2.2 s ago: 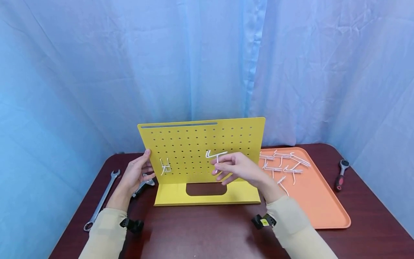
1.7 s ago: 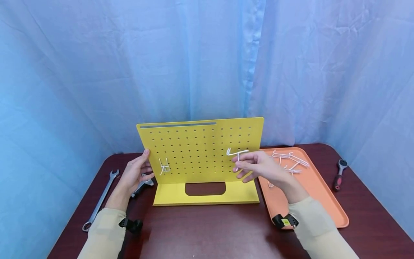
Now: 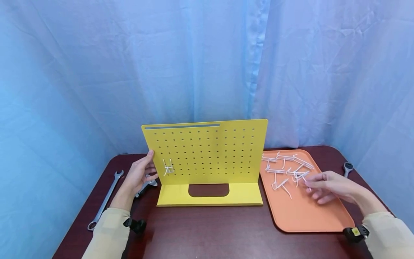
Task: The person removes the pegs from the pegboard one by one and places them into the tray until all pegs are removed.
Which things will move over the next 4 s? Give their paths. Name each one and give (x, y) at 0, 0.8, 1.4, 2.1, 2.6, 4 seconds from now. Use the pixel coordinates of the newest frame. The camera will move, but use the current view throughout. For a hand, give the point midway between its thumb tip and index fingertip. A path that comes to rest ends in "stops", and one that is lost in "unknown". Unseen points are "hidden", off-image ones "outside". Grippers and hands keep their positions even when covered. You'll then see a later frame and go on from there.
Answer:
white metal peg hook: (302, 176) (301, 184) stops
right hand: (306, 183) (306, 188) (309, 187) (287, 175) (251, 177) (174, 173)

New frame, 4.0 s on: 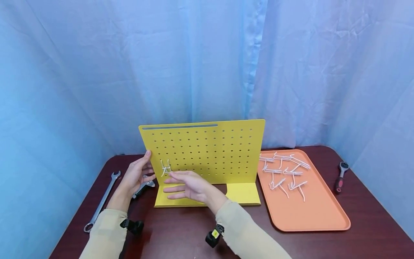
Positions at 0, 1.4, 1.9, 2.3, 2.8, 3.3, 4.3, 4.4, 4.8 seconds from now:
white metal peg hook: (166, 168) (166, 168) (165, 168) (165, 169) (165, 169) (175, 166) (234, 162) (242, 162) (277, 153)
right hand: (172, 174) (165, 173) (163, 173) (164, 173) (162, 176) (174, 175) (235, 171) (244, 171) (276, 162)

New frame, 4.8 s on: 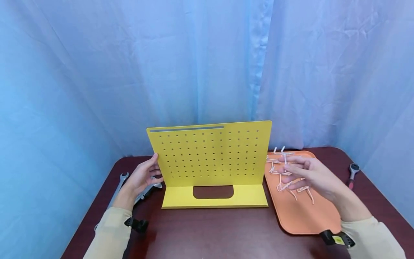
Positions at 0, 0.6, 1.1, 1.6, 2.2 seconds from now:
white metal peg hook: (285, 154) (318, 164) (321, 178) (318, 180) (316, 180)
right hand: (283, 164) (317, 171) (318, 185) stops

